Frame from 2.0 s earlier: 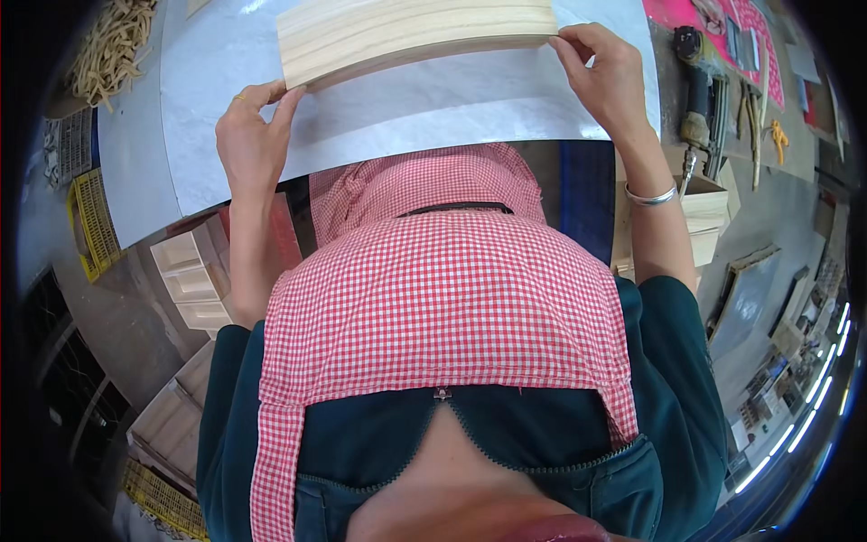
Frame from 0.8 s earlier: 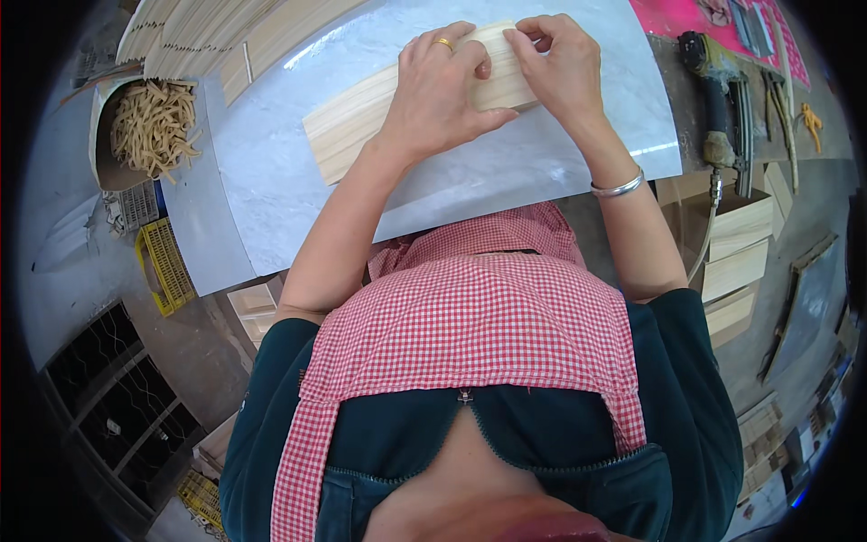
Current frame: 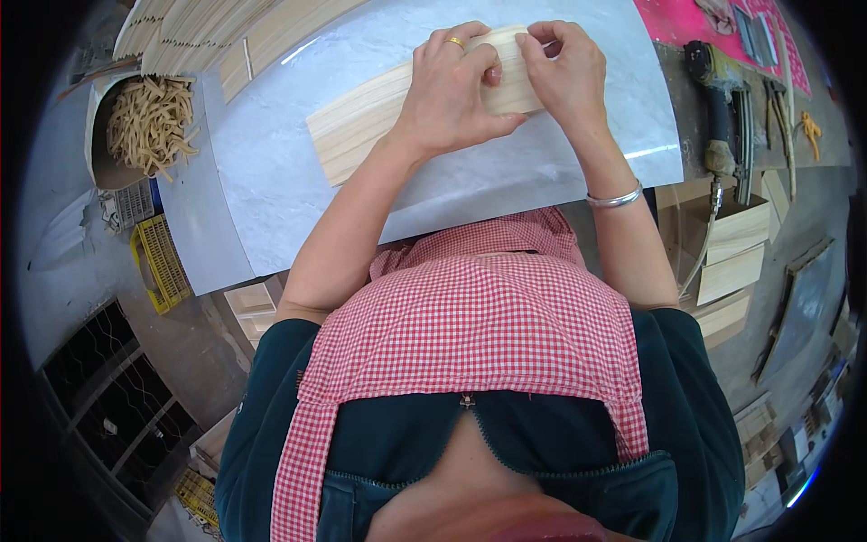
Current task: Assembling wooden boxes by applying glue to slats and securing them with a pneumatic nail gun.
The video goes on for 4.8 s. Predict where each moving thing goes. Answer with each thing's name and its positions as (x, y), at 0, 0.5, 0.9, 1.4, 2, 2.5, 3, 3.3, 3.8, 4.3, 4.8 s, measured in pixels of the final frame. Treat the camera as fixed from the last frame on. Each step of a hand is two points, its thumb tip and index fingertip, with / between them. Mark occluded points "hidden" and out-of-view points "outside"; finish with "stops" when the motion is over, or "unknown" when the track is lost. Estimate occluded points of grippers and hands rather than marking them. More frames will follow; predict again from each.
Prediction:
wooden box with bottom panel: (417, 100) (425, 103) (428, 103) (425, 103) (427, 100) (429, 93) (426, 100) (427, 106) (436, 107) stops
pneumatic nail gun: (718, 108) (718, 108) (718, 108) (718, 108) (718, 108) (718, 108) (725, 85) (716, 123) (658, 143) (652, 118) (647, 98)
left hand: (512, 119)/(489, 87) (521, 109)/(493, 78) (523, 116)/(496, 85) (529, 110)/(499, 77) (528, 120)/(504, 73) (533, 116)/(498, 76) (542, 118)/(506, 89) (535, 117)/(510, 91) (548, 120)/(523, 91) stops
right hand: (527, 40)/(533, 37) (561, 68)/(559, 56) (565, 110)/(563, 104) (565, 108)/(562, 104) (561, 105)/(560, 103) (587, 98)/(604, 77) (717, 103)/(739, 106) (695, 124)/(710, 147) (627, 162)/(650, 197) (620, 134)/(647, 168) (616, 116)/(641, 137)

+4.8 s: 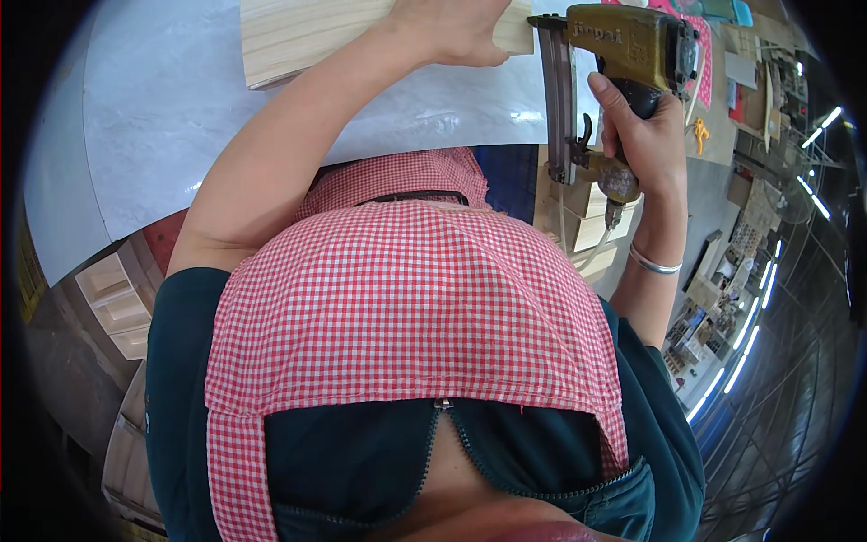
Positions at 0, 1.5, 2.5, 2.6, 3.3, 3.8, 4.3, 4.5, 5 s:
wooden box with bottom panel: (385, 24) (397, 22) (442, 17) (443, 18) outside outside outside outside (408, 2)
pneumatic nail gun: (623, 79) (638, 80) (594, 95) (600, 90) (528, 70) (517, 25) outside outside outside
left hand: (507, 61)/(488, 30) (290, 76)/(283, 32) (367, 55)/(355, 22) (360, 62)/(347, 27) (381, 60)/(368, 14) (385, 54)/outside (387, 56)/(374, 1) (389, 52)/(363, 5) (381, 32)/(335, 11)
right hand: (593, 83)/(601, 104) (613, 85)/(621, 115) (567, 97)/(570, 119) (565, 94)/(573, 116) (496, 103)/(512, 95) (488, 71)/(514, 76) (466, 38)/(505, 44) (463, 27)/(507, 30) outside

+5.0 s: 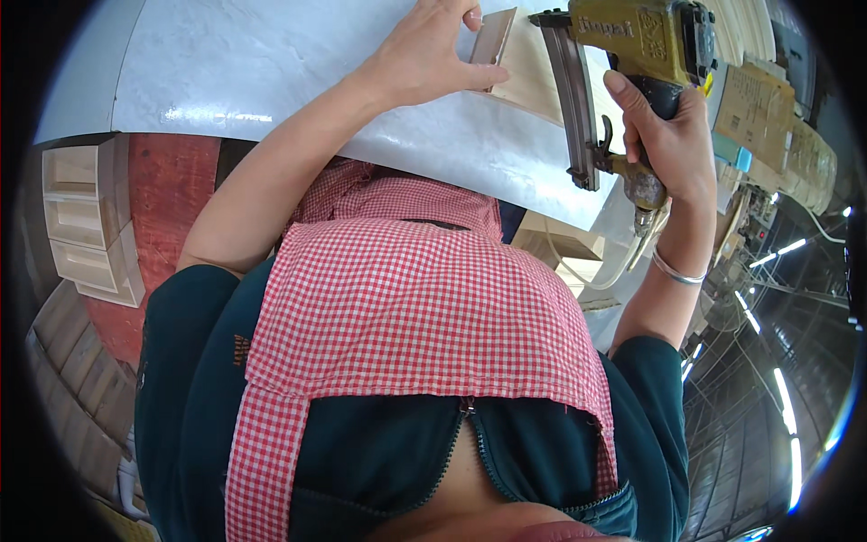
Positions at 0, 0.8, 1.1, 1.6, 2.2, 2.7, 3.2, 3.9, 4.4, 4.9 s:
wooden box with bottom panel: (539, 70) (535, 69) (542, 75) (528, 80) (518, 75) (330, 4) (197, 66) (90, 307) (115, 313) (117, 295)
pneumatic nail gun: (634, 75) (643, 76) (678, 111) (636, 111) (645, 147) (625, 199) (635, 193) hidden hidden hidden
left hand: (505, 81)/(473, 35) (506, 75)/(472, 33) (525, 76)/(511, 26) (498, 108)/(518, 66) (492, 93)/(510, 57) (293, 36)/(291, 32) (184, 118)/(198, 94) (85, 280)/(89, 266) (111, 303)/(113, 296) (114, 287)/(116, 282)
right hand: (607, 80)/(623, 112) (609, 81)/(620, 119) (647, 103)/(652, 139) (614, 110)/(622, 143) (633, 136)/(635, 156) (612, 200)/(629, 205) (631, 182)/(640, 193) (621, 73)/(636, 69) (604, 68)/(624, 63) (596, 73)/(616, 66)

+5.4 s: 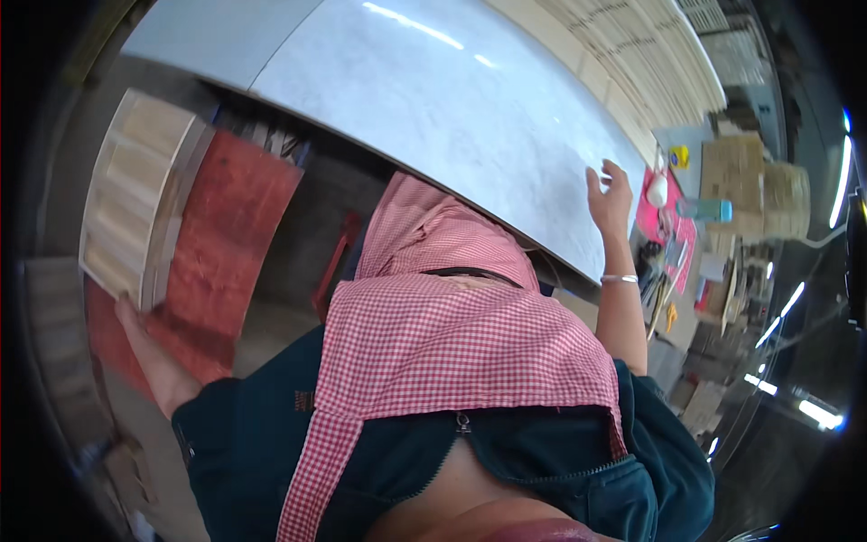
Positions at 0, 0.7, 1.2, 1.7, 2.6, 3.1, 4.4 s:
wooden box with bottom panel: (119, 264) (145, 279) stops
notched wooden slat that folds into a frame: (583, 70) (583, 70) (576, 72) (614, 138) (575, 144) (579, 142) (592, 141)
left hand: (121, 275)/(130, 283) (66, 250)/(58, 264) outside (431, 54)/(428, 50) (506, 82)/(499, 87) (503, 102)/(498, 89) unknown
right hand: (591, 175)/(605, 165) (597, 127)/(599, 112) (608, 161)/(611, 154) (604, 184)/(608, 180) (531, 157)/(546, 154) (534, 151)/(549, 147) (501, 132)/(511, 124)

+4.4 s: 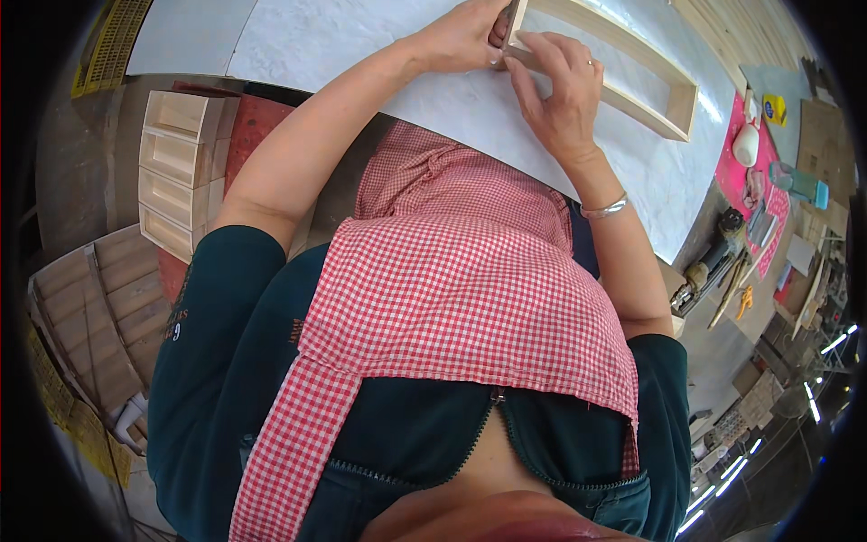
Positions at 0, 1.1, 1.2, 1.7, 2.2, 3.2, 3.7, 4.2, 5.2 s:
pneumatic nail gun: (715, 253) (721, 241) (723, 237) (736, 268) (647, 173) (648, 177) (638, 167) (637, 165) (709, 234)
notched wooden slat that folds into a frame: (600, 65) (618, 71) (623, 69) (639, 72) (642, 77) (642, 68) (642, 68) (642, 71) (562, 49)
right hand: (509, 56)/(521, 45) (708, 242)/(720, 257) (709, 243)/(720, 257) (723, 263)/(722, 265) (609, 200)/(627, 183) (608, 200)/(628, 181) (588, 201)/(616, 176) (592, 202)/(619, 180) (717, 231)/(729, 237)

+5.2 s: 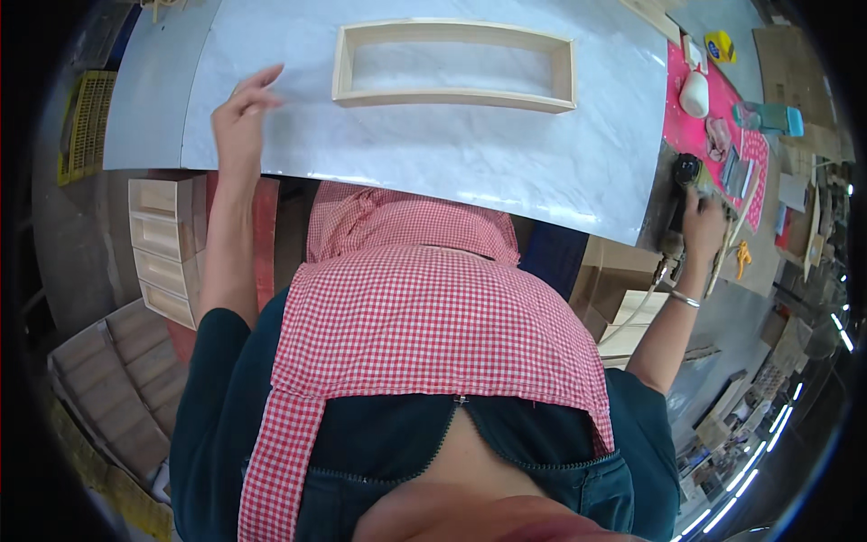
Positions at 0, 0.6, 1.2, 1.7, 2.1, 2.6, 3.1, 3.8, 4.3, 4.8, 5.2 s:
pneumatic nail gun: (683, 201) (680, 206) (675, 217) stops
white glue bottle with red nozzle: (695, 93) (704, 95) (481, 81) (404, 83) (406, 62) (412, 23) (485, 35) (622, 91) (637, 113) (627, 168) (433, 113)
left hand: (272, 111)/(282, 78) (432, 122)/(453, 93) (460, 135)/(473, 109) (462, 144)/(470, 115) (465, 148)/(471, 115) (467, 150)/(472, 115) (466, 152)/(471, 118) (457, 151)/(461, 121) (457, 151)/(459, 120) (458, 149)/(460, 120) (457, 151)/(459, 128)
right hand: (688, 196)/(704, 198) (693, 87)/(707, 111) (512, 84)/(543, 54) (428, 93)/(461, 42) (427, 72)/(464, 27) (422, 32)/outside (496, 41)/(548, 18) (620, 90)/(660, 93) (633, 110)/(672, 115) (634, 163)/(669, 161) (450, 112)/(493, 80)

